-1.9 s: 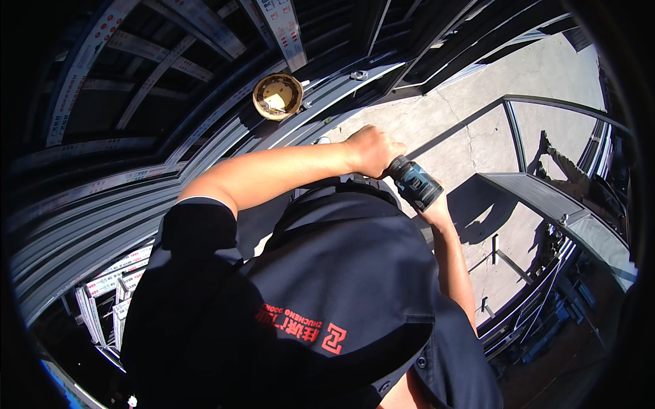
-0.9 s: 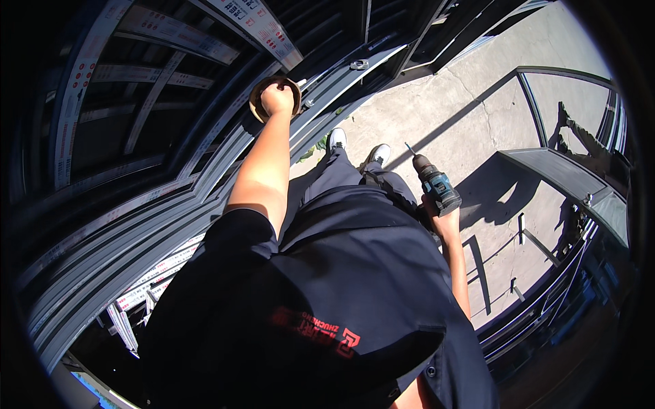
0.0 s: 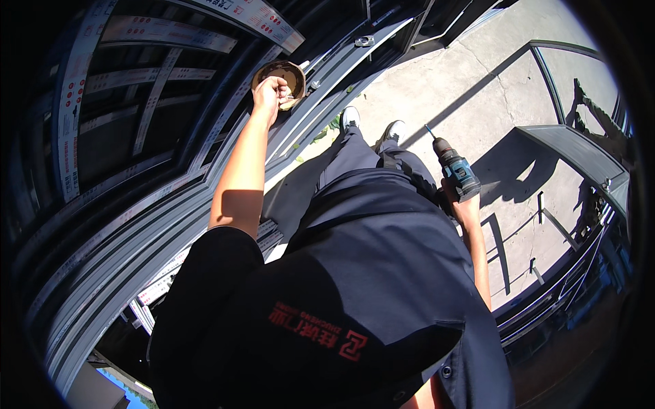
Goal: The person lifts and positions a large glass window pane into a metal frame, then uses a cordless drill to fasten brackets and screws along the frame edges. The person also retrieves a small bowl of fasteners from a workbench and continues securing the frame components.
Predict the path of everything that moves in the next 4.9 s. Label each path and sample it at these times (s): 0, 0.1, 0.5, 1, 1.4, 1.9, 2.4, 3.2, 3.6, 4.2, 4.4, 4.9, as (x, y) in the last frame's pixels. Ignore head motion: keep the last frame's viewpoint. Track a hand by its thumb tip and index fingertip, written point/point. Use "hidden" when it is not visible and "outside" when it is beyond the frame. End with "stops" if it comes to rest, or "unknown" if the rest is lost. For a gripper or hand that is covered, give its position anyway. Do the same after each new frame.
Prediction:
blue and black cordless drill: (457, 172) (457, 171) (462, 177) (455, 179) (460, 184) (468, 209) (491, 203) (518, 246) (526, 238) (574, 224) (583, 210) (599, 185)
blue metal strike plate: (364, 41) (364, 41) (364, 41) (364, 41) (358, 41) (377, 43) (494, 117) (539, 182) (557, 187) (601, 157) (605, 149) (612, 133)
small metal screw: hidden hidden hidden hidden hidden hidden (491, 132) (526, 186) (541, 184) (575, 152) (594, 146) hidden
left hand: (277, 81)/(286, 81) (287, 82)/(294, 83) (293, 88)/(296, 81) (296, 80)/(299, 78) (351, 49)/(346, 46) (371, 44)/(368, 49) (486, 105)/(495, 119) (534, 175)/(530, 181) (554, 181)/(548, 185) (601, 154)/(593, 155) (604, 146)/(597, 148) (610, 132)/(604, 128)
right hand: (443, 183)/(448, 173) (442, 183)/(447, 173) (448, 187)/(454, 179) (440, 186)/(447, 179) (444, 189)/(449, 182) (451, 208)/(457, 205) (481, 210)/(485, 200) (508, 247)/(515, 239) (519, 240)/(526, 232) (569, 215)/(570, 212) (580, 204)/(580, 199) (596, 184)/(597, 178)

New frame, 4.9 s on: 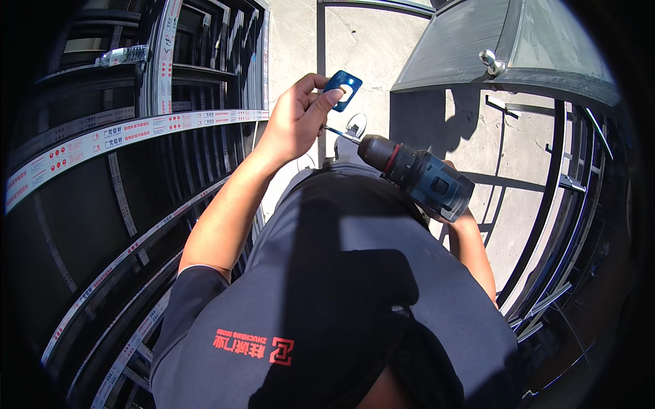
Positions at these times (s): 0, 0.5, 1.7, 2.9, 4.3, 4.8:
blue and black cordless drill: (423, 178) (442, 90) outside outside outside outside
blue metal strike plate: (342, 90) (377, 16) outside outside hidden hidden
left hand: (341, 94)/(338, 95) (370, 26)/(367, 39) outside outside outside outside
right hand: (409, 191)/(407, 175) (436, 96)/(431, 80) outside outside outside outside

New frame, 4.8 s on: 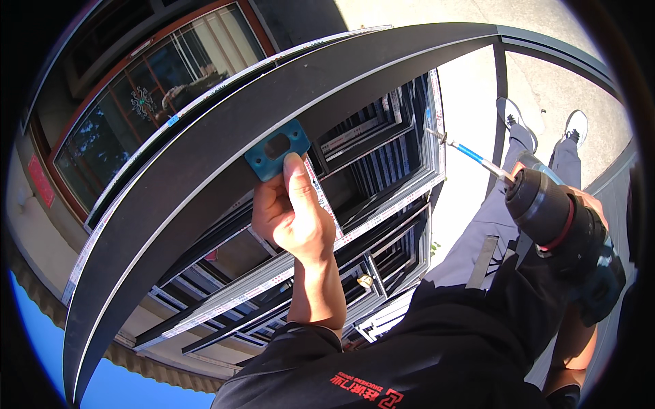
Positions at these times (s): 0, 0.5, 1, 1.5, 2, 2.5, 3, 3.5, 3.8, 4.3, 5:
blue and black cordless drill: (569, 237) (506, 211) (499, 199) (511, 180) (515, 182) (519, 183) (511, 173) (507, 176) (505, 179) (489, 190) (491, 195)
blue metal strike plate: (277, 148) (282, 152) (288, 148) (295, 140) (294, 142) (292, 142) (285, 140) (280, 140) (277, 140) stops
small metal screw: (435, 134) (321, 147) (313, 134) (316, 125) (316, 128) (313, 127) (306, 125) (301, 125) (299, 125) (295, 126) (293, 127)
left hand: (290, 160)/(297, 167) (297, 163)/(302, 169) (302, 160)/(305, 169) (315, 156)/(312, 161) (314, 158)/(311, 167) (310, 160)/(307, 161) (305, 155)/(303, 161) (297, 153)/(297, 158) (291, 152)/(293, 156) (291, 156)/(291, 159) (291, 160)/(293, 162)
right hand: (536, 228)/(547, 194) (502, 232)/(504, 186) (492, 235)/(485, 181) (503, 230)/(495, 180) (506, 228)/(500, 180) (508, 226)/(503, 176) (509, 214)/(504, 165) (508, 207)/(503, 158) (498, 208)/(495, 162) (496, 212)/(495, 168) (501, 213)/(503, 170)

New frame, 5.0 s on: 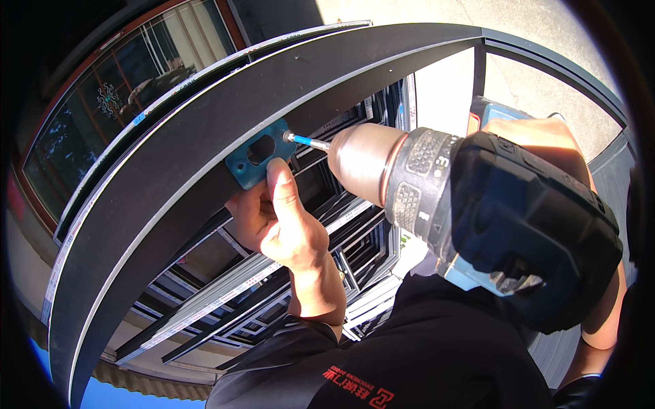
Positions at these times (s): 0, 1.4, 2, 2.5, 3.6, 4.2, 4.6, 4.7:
blue and black cordless drill: (486, 210) (475, 194) (492, 190) (445, 241) (584, 236) (617, 274) (605, 270) (605, 268)
blue metal strike plate: (261, 152) (274, 243) (274, 255) (238, 264) (233, 273) (238, 254) (234, 270) (233, 267)
small metal screw: (286, 136) (300, 158) (303, 153) (303, 153) hidden hidden hidden hidden
left hand: (281, 172)/(281, 173) (286, 166)/(301, 183) (302, 166)/(310, 176) (327, 161)/(316, 165) (289, 146)/(252, 143) (286, 141)/(238, 151) (289, 146)/(236, 152) (285, 147)/(236, 151)
right hand: (496, 227)/(499, 186) (480, 212)/(480, 155) (502, 217)/(503, 150) (466, 274)/(477, 219) (537, 279)/(560, 231) (565, 306)/(587, 264) (553, 304)/(580, 258) (555, 305)/(582, 255)

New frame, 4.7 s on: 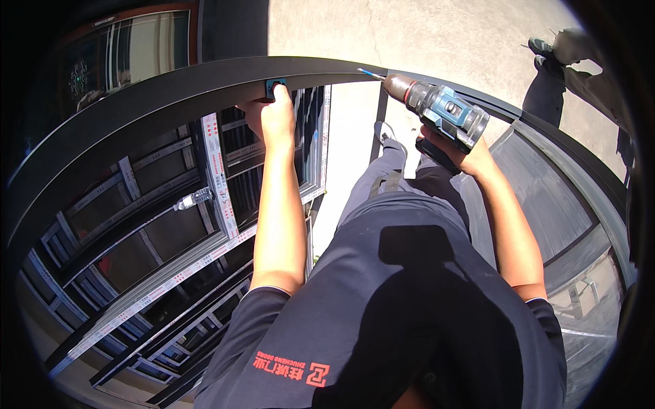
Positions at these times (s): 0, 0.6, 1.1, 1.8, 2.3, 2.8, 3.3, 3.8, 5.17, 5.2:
blue and black cordless drill: (441, 109) (448, 110) (441, 113) (412, 149) (413, 154) (411, 154) (402, 157) (390, 156) (388, 69) (384, 68)
small metal screw: hidden hidden hidden (343, 144) (335, 142) (339, 132) (333, 131) (323, 131) (295, 79) (293, 78)
left hand: (277, 86)/(239, 92) (275, 84)/(242, 91) (290, 90)/(261, 93) (337, 146)/(344, 142) (328, 144)/(337, 142) (334, 137)/(340, 133) (319, 126)/(325, 128) (305, 123)/(316, 124) (308, 96)/(272, 93) (308, 90)/(273, 87)
right hand: (424, 135)/(428, 115) (430, 137)/(434, 117) (427, 139)/(430, 119) (418, 170)/(416, 159) (418, 174)/(410, 158) (415, 177)/(413, 167) (403, 182)/(403, 168) (387, 182)/(387, 164) (386, 100)/(383, 89) (382, 98)/(380, 89)

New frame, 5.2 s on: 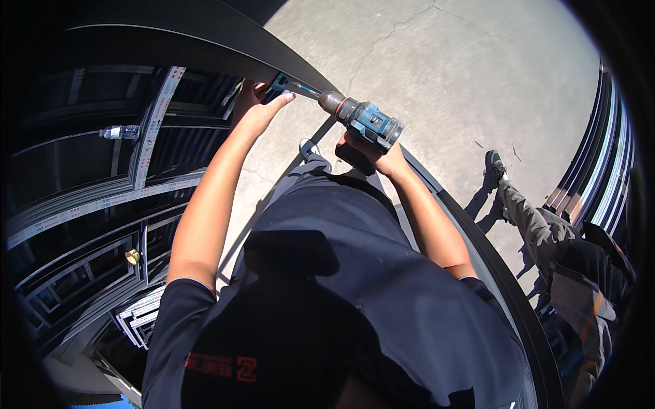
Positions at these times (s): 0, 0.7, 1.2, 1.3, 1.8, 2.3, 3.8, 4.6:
blue and black cordless drill: (364, 121) (350, 114) (347, 115) (346, 116) (344, 115) (375, 134) (263, 185) (324, 121)
left hand: (291, 98)/(264, 74) (285, 86)/(274, 80) (285, 85)/(275, 78) (285, 86)/(275, 79) (284, 88)/(271, 76) (292, 111)/(271, 85) (287, 163)/(293, 179) (278, 55)/outside
right hand: (347, 141)/(350, 133) (332, 135)/(333, 124) (339, 133)/(336, 119) (340, 129)/(336, 116) (340, 127)/(337, 113) (370, 147)/(370, 139) (237, 205)/(251, 194) (281, 103)/(286, 124)

